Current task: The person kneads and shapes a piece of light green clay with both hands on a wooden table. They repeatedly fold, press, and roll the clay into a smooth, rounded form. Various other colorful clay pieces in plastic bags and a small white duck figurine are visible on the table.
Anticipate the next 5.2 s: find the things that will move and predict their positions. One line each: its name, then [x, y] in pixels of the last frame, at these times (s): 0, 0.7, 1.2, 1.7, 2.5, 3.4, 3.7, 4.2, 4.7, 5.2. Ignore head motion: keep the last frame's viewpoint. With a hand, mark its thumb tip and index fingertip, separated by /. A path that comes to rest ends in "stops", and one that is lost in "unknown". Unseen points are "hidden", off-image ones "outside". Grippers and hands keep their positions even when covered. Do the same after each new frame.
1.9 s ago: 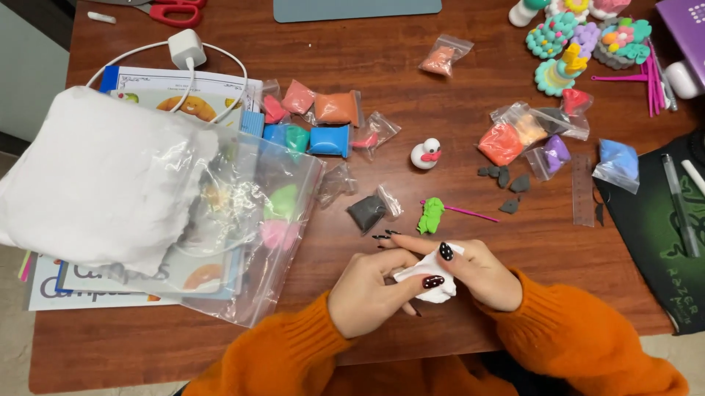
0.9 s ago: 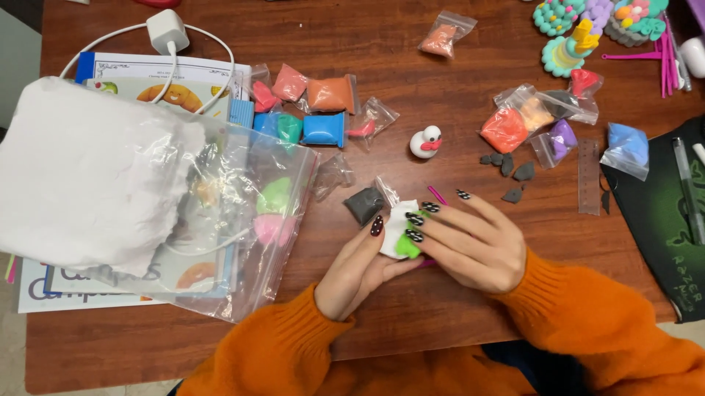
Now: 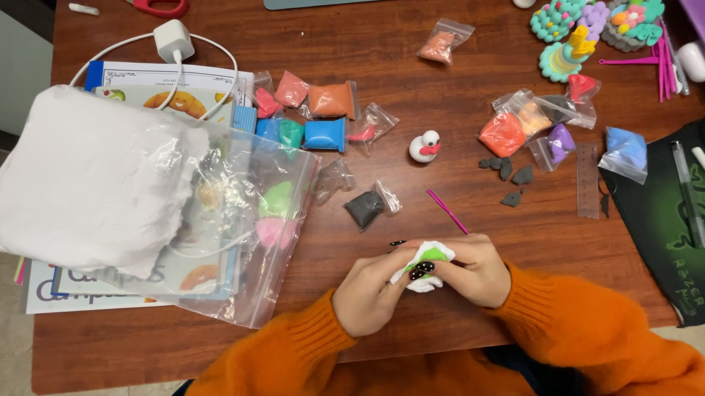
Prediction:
white clay lump blended to light green: [425, 267] [433, 221] stops
bright green clay piece: [427, 259] [434, 215] stops
small white clay piece: hidden hidden hidden hidden hidden hidden hidden [178, 268] [197, 276] [373, 207]
large zip bag of white clay: [149, 196] [149, 196] [139, 201] [128, 206] [188, 179] [181, 182] [176, 176] [195, 147] [174, 173] [136, 158]
left hand: [410, 272]/[428, 255] [312, 256]/[289, 212] [269, 247]/[255, 218] [236, 260]/[210, 204] outside outside outside outside/[14, 195] outside outside
right hand: [424, 261]/[411, 250] [436, 215]/[442, 184] [318, 281]/[297, 270] [302, 199]/[286, 190] [116, 275]/[129, 280] [89, 289]/[88, 225] [84, 291]/[72, 231] [154, 284]/[169, 267] [161, 279]/[178, 277] [366, 204]/[345, 183]

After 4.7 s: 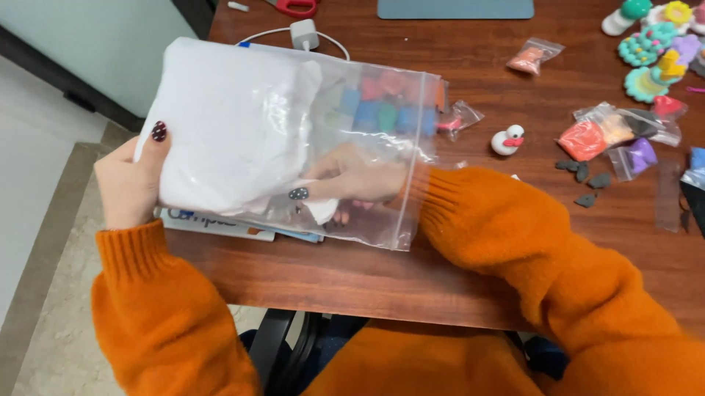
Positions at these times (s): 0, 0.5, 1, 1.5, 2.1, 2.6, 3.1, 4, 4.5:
white clay lump blended to light green: [516, 200] [516, 200] [516, 200] [512, 193] [519, 209] [514, 210] [498, 209] [499, 209] [516, 199]
bright green clay piece: [511, 201] [511, 201] [511, 201] [509, 195] [515, 213] [509, 214] [496, 213] [508, 206] [538, 187]
small white clay piece: [319, 205] [482, 165] [485, 204] [465, 198] [464, 190] [480, 201] [476, 213] hidden hidden
large zip bag of white clay: [284, 141] [254, 126] [266, 121] stops
left hand: [164, 127]/[151, 168] [168, 121]/[158, 169] [465, 221]/[471, 167] [465, 191]/[474, 187] [456, 185]/[468, 176] [481, 195]/[487, 186] [501, 228]/[497, 175] [488, 219]/[482, 224] [499, 210]/[513, 209]
right hand: [299, 197]/[301, 206] [478, 160]/[459, 144] [495, 191]/[483, 183] [521, 196]/[531, 160] [523, 202]/[512, 179] [518, 202]/[508, 187] [516, 204]/[509, 188] [485, 221]/[475, 203] [517, 184]/[509, 183]

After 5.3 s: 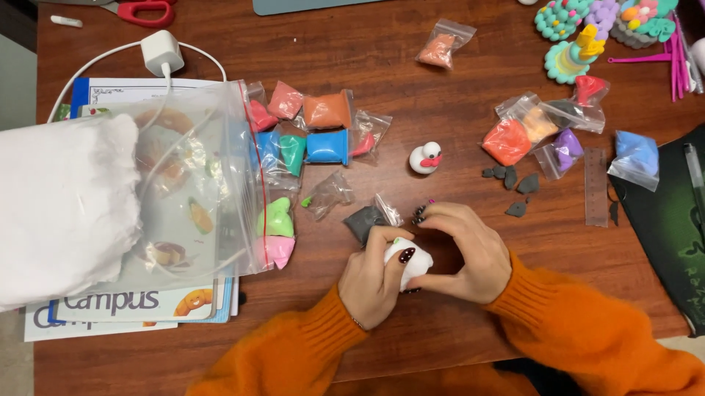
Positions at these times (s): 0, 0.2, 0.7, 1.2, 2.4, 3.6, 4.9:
white clay lump blended to light green: [409, 262] [421, 278] [424, 281] [440, 253] [403, 257] [429, 256] [432, 277]
left hand: [400, 252]/[406, 237] [413, 268]/[417, 248] [403, 270]/[426, 243] [431, 276]/[432, 251] [412, 249]/[419, 231] [393, 242]/[395, 260] [415, 294]/[437, 229]
right hand: [405, 288]/[421, 226] [402, 307]/[420, 275] [424, 272]/[427, 292] [468, 215]/[464, 263] [398, 306]/[386, 239] [456, 254]/[477, 269] [422, 305]/[429, 256]

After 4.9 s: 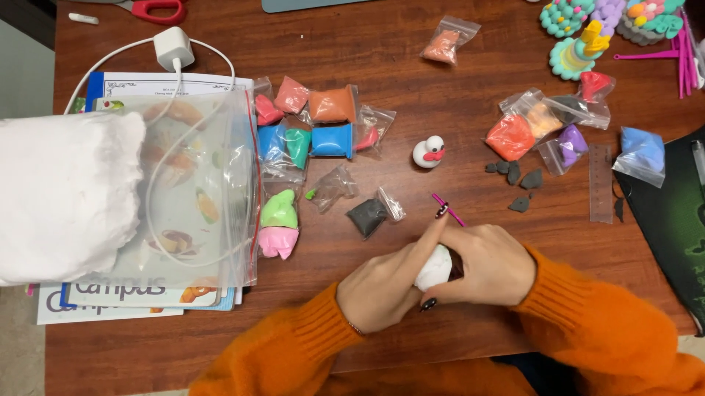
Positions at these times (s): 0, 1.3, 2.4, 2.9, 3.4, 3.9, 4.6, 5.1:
white clay lump blended to light green: [434, 268] [442, 259] [420, 266] [426, 275] [415, 246] [422, 272] [428, 282] [436, 256]
left hand: [416, 284]/[439, 219] [422, 256]/[437, 257] [426, 266]/[402, 261] [428, 261]/[422, 285] [396, 227]/[398, 246] [442, 335]/[413, 270] [442, 288]/[437, 310] [417, 248]/[433, 266]
right hand: [423, 297]/[431, 249] [430, 282]/[467, 261] [416, 288]/[426, 271] [438, 279]/[441, 296] [450, 252]/[456, 271] [420, 285]/[454, 284] [441, 252]/[467, 277] [477, 233]/[474, 268]

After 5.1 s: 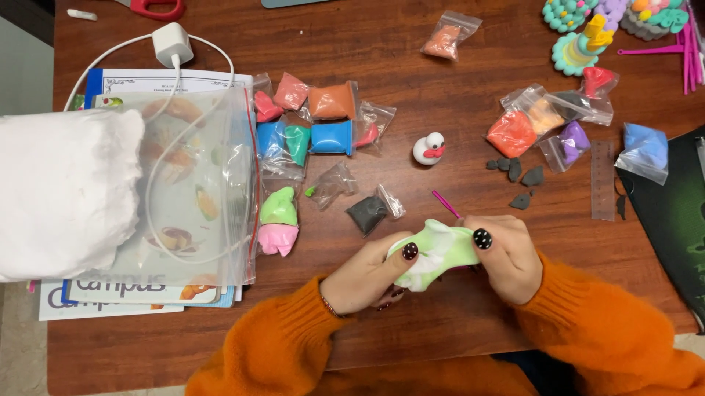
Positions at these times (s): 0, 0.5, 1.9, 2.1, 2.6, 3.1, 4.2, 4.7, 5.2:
white clay lump blended to light green: [435, 253] [414, 254] [428, 248] [425, 236] [415, 239] [429, 260] stops
left hand: [416, 245]/[432, 263] [423, 247]/[430, 235] [396, 241]/[403, 229] [391, 232]/[399, 215] [433, 267]/[423, 212] [430, 270]/[433, 227] [416, 253]/[413, 245] [413, 244]/[423, 222] [445, 291]/[440, 237]
right hand: [476, 231]/[473, 265] [405, 292]/[437, 269] [448, 253]/[470, 277] [437, 251]/[463, 260] [424, 279]/[438, 270] [423, 287]/[445, 263] [435, 275]/[445, 261] [430, 282]/[431, 293] [434, 265]/[452, 271]

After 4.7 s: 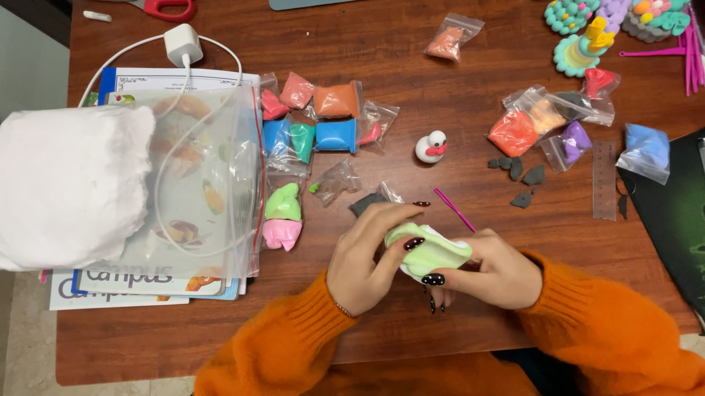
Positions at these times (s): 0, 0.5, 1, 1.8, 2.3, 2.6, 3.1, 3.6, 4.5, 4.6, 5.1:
white clay lump blended to light green: [430, 252] [432, 249] [433, 264] [441, 240] [416, 245] [425, 255] [423, 262] [428, 246] [427, 270] [427, 272] [429, 277]
left hand: [413, 235]/[423, 214] [444, 283]/[440, 230] [438, 282]/[429, 270] [420, 247]/[431, 250] [431, 259]/[428, 231] [428, 256]/[426, 227] [435, 264]/[425, 208] [424, 264]/[410, 243] [436, 283]/[408, 272] [436, 283]/[409, 273] [428, 269]/[417, 288]
right hand: [430, 275]/[430, 286] [434, 259]/[452, 265] [433, 269]/[451, 266] [458, 230]/[484, 251] [418, 273]/[440, 264] [409, 276]/[449, 252] [411, 276]/[440, 262] [419, 270]/[445, 241] [429, 287]/[424, 273] [431, 289]/[425, 277] [433, 310]/[447, 304]

